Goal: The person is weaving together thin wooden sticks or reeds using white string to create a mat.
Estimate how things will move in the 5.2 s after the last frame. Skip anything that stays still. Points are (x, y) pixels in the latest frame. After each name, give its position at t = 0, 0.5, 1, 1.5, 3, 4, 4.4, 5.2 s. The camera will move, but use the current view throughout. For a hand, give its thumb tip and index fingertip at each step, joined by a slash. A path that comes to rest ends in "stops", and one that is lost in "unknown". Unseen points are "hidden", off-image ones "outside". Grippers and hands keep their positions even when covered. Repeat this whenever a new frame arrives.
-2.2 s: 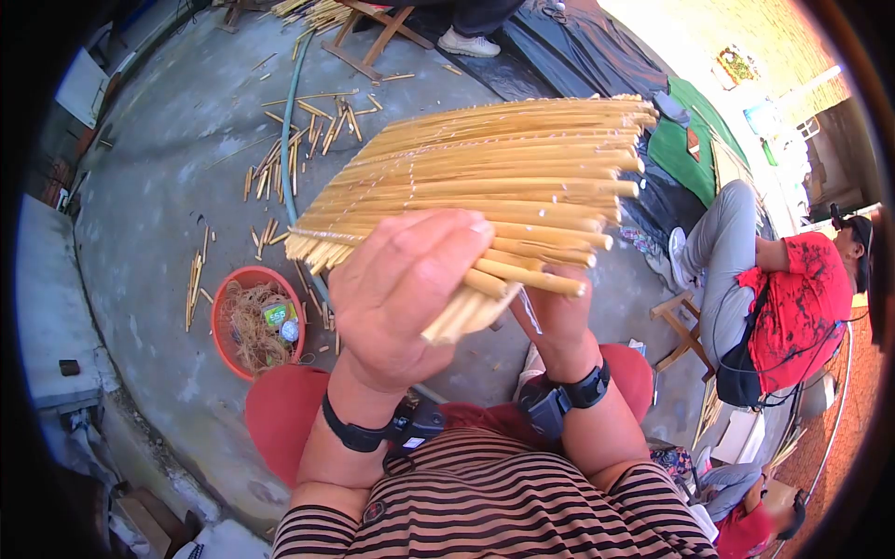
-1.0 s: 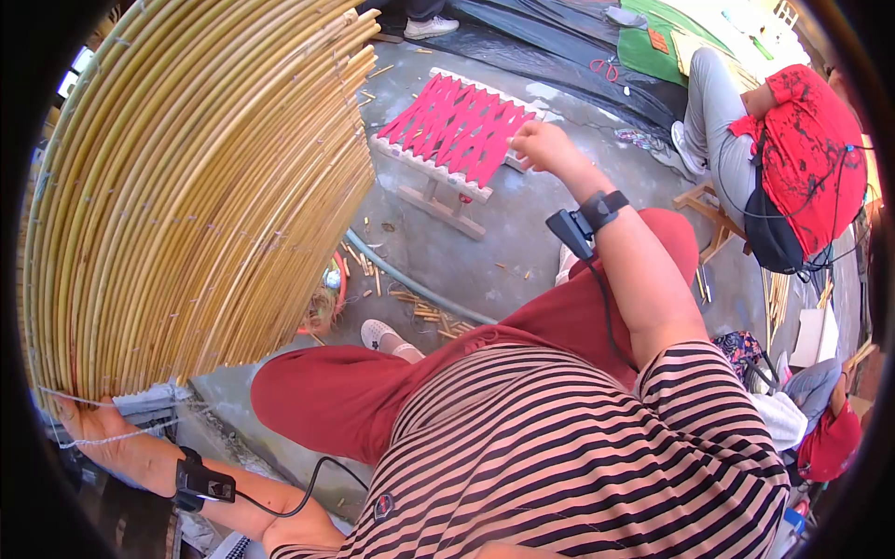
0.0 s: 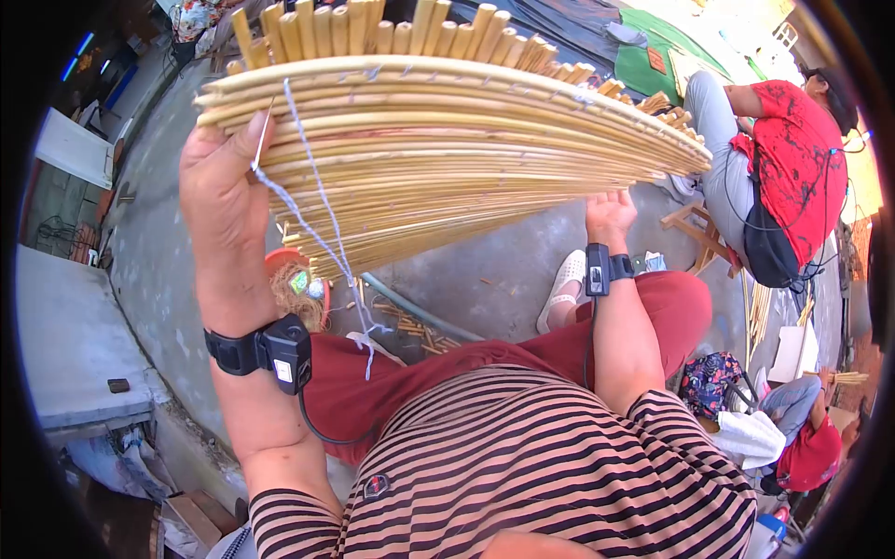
woven reed mat: (434, 147) (493, 190) (539, 186) (593, 224) (537, 230) (418, 139) (414, 133) (416, 121)
white string: (340, 266) (428, 232) (452, 266) (508, 312) hidden (368, 281) (353, 308) (343, 275)
long metal needle: (264, 133) (353, 168) (448, 212) (540, 266) hidden (375, 194) (372, 169) hidden
left hand: (257, 122)/(263, 84) (391, 184)/(387, 152) (431, 192)/(428, 161) (518, 252)/(514, 228) (553, 306)/(544, 273) (385, 190)/(366, 175) (381, 164)/(362, 157) (370, 152)/(356, 141)
right hand: (626, 184)/(616, 173) (637, 195)/(633, 174) (444, 240)/(460, 212) (544, 293)/(541, 273) (579, 341)/(570, 333) (387, 206)/(394, 198) (390, 189)/(400, 187) (364, 165)/(382, 165)

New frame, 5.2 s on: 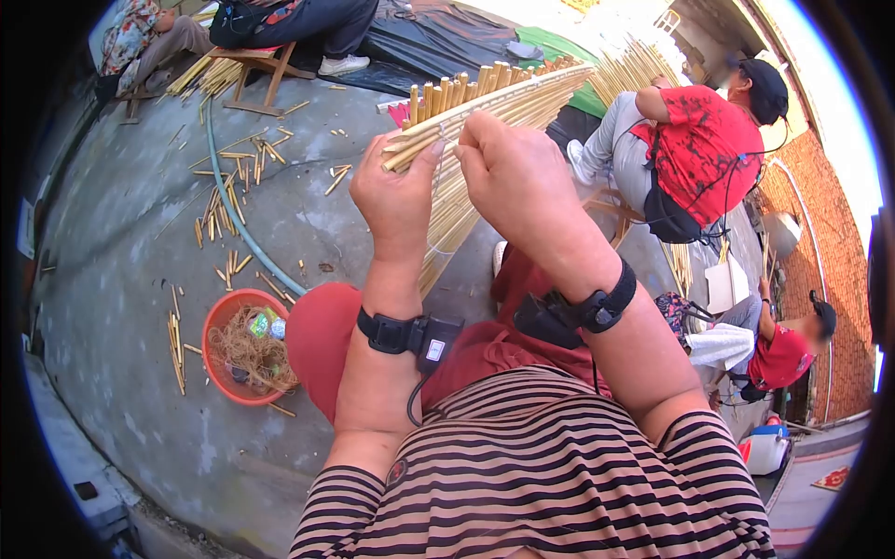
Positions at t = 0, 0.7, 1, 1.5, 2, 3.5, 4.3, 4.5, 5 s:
woven reed mat: (482, 119) (412, 160) (278, 154) outside (502, 157) (489, 140) (487, 145) (478, 154) (479, 146)
white string: (436, 252) (342, 248) (168, 336) (294, 380) hidden hidden hidden (518, 157) (585, 136)
left hand: (435, 144)/(417, 135) (249, 177)/(233, 151) unknown
right hand: (466, 147)/(478, 148) (512, 202)/(521, 148) (518, 234)/(513, 210) (618, 167)/(558, 151) (586, 219)/(575, 213) (482, 209)/(478, 206) (468, 205)/(471, 205) (538, 91)/(532, 103) (719, 123)/(708, 111)

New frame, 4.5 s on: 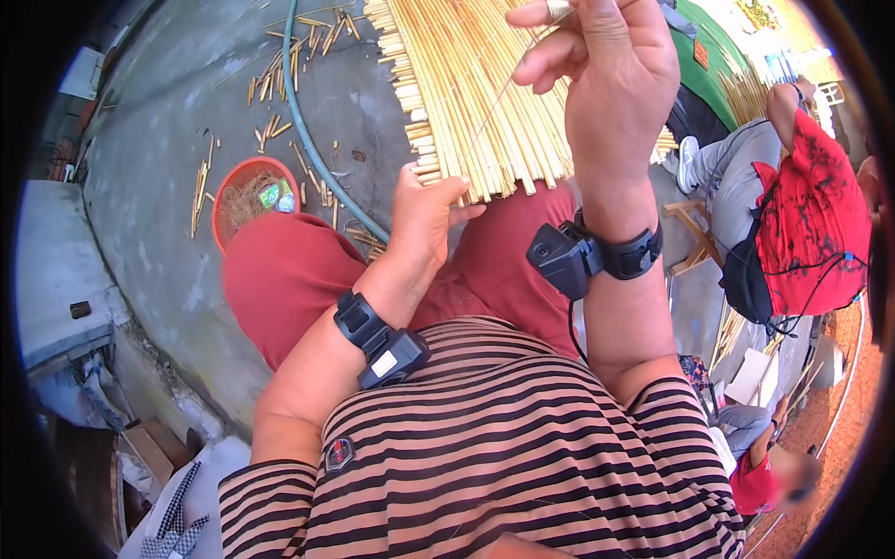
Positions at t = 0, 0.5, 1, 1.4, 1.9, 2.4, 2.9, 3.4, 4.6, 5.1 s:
woven reed mat: (496, 84) (502, 73) (518, 69) (518, 69) (511, 56) (507, 54) (502, 57) (501, 55) (459, 70) (458, 65)
white string: (496, 101) (650, 111) (442, 211) (381, 163) (496, 114) (502, 124) (549, 107) (601, 77) (469, 123) (476, 116)
left hand: (467, 177)/(457, 156) (464, 173)/(449, 149) (423, 228)/(425, 229) (369, 170)/(331, 126) (469, 175)/(420, 133) (472, 172)/(420, 137) (465, 171)/(415, 132) (457, 172)/(417, 140) (458, 158)/(463, 154) (447, 216)/(447, 213)

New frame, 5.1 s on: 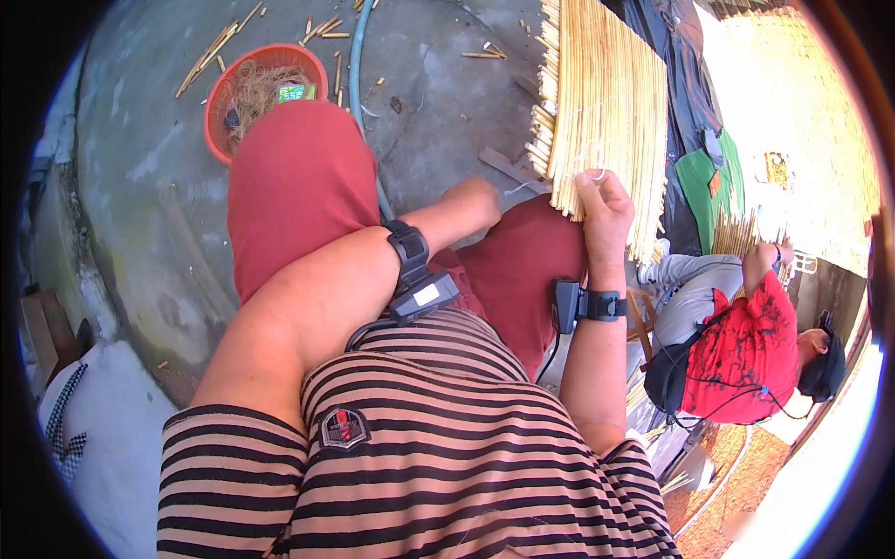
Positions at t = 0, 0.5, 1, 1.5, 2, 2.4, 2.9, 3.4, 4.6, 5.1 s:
woven reed mat: (604, 112) (600, 118) (610, 126) (611, 133) (608, 130) (612, 126) (605, 122) (608, 127) (622, 134) (622, 134)
white string: (590, 161) (594, 163) (613, 175) (735, 193) (671, 173) (671, 173) (626, 160) (626, 176) (626, 176) (547, 418)
left hand: (485, 216)/(483, 213) (533, 186)/(538, 186) (565, 137)/(548, 145) (570, 155)/(565, 150) (572, 152)/(559, 148) (571, 156)/(559, 149) (569, 156)/(565, 149) (561, 160)/(572, 168) (570, 191)/(604, 144) (654, 485)/(655, 482)
right hand: (580, 178)/(580, 182) (588, 179)/(586, 182) (594, 185)/(593, 190) (796, 229)/(790, 227) (583, 187)/(589, 178) (581, 173)/(576, 178) (646, 176)/(667, 152) (583, 181)/(586, 181) (592, 192)/(588, 186) (663, 420)/(658, 402)

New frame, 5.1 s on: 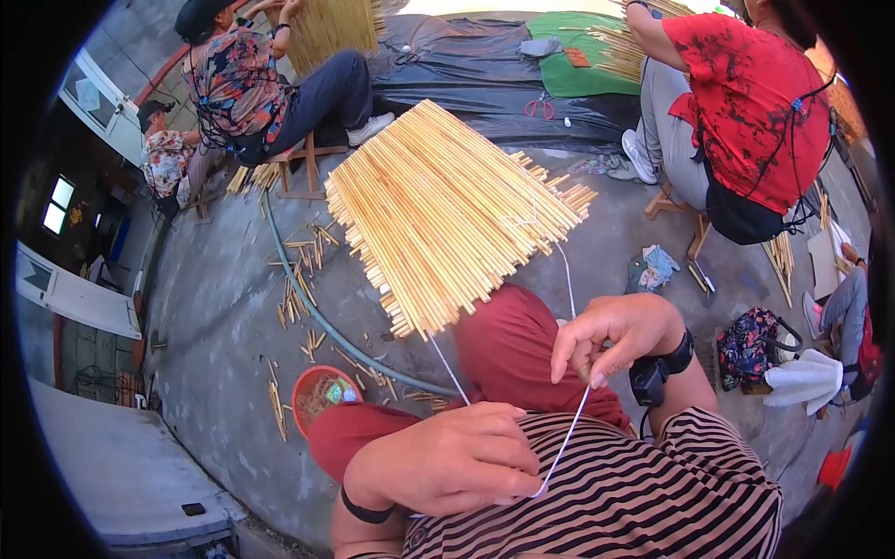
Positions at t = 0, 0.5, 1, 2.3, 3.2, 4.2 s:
white string: (562, 447) (418, 413) (471, 313) (555, 388) (415, 192) (414, 195)
left hand: (515, 494)/(535, 485) outside (413, 370)/(380, 296) (557, 438)/(556, 442) (361, 277)/(359, 267) (380, 192)/(377, 186)
right hand: (593, 391)/(564, 388) (609, 371)/(605, 375) (613, 345)/(613, 349) (614, 309)/(619, 308) (568, 254)/(575, 260) (483, 337)/(496, 332)

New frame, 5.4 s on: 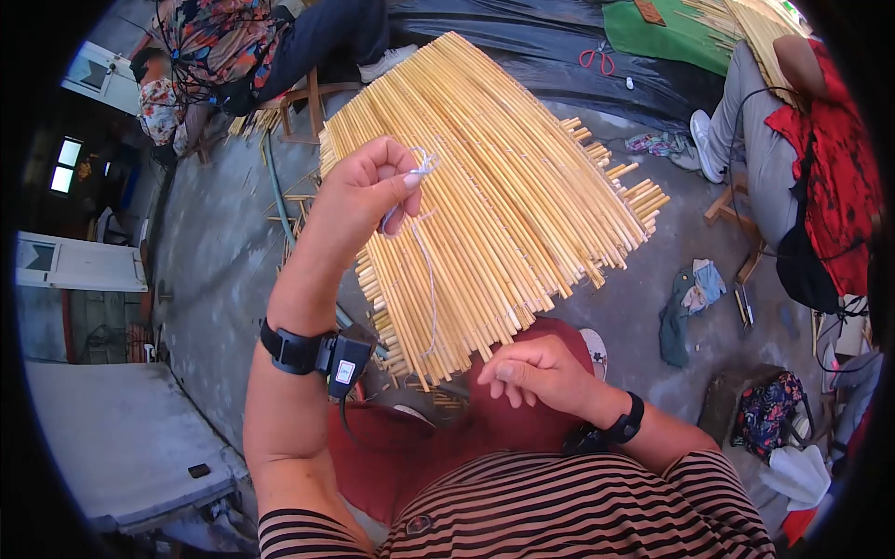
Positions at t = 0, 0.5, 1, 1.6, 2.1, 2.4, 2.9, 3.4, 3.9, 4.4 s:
woven reed mat: (478, 203) (478, 203) (478, 203) (478, 203) (453, 235) (423, 242) (446, 259) (451, 248) (460, 259) (455, 263)
white string: (417, 175) (484, 401) (466, 234) (485, 284) stops
long metal needle: hidden (607, 300) (666, 304) hidden hidden hidden hidden hidden (413, 379) (412, 379)
left hand: (421, 184)/(416, 186) (447, 436)/(455, 435) (345, 199)/(327, 143) (384, 358)/(404, 349) (393, 398)/(403, 387) (392, 403)/(398, 388) (394, 421)/(400, 402) (390, 414)/(416, 397) (404, 408)/(413, 389) (410, 419)/(418, 401)
right hand: (500, 366)/(486, 376) (578, 316)/(559, 319) (656, 329)/(642, 324) (577, 312)/(571, 316) (561, 347)/(555, 350) (540, 329)/(534, 330) (510, 406)/(507, 407) (432, 428)/(437, 427) (429, 385)/(434, 386) (428, 385)/(431, 385)

